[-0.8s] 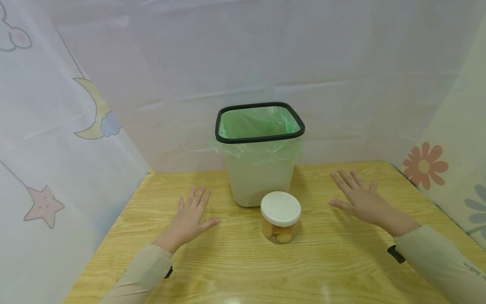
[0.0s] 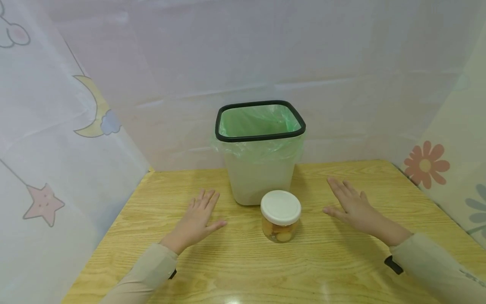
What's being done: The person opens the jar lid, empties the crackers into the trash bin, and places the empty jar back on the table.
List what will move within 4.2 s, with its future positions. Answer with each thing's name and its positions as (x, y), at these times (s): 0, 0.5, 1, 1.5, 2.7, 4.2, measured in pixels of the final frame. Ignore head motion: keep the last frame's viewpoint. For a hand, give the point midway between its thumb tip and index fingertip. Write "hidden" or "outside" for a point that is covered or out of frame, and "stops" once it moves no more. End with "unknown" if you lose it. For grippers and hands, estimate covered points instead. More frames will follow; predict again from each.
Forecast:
right hand: (331, 194) (327, 198) (322, 201) (315, 205) (306, 212) (295, 217)

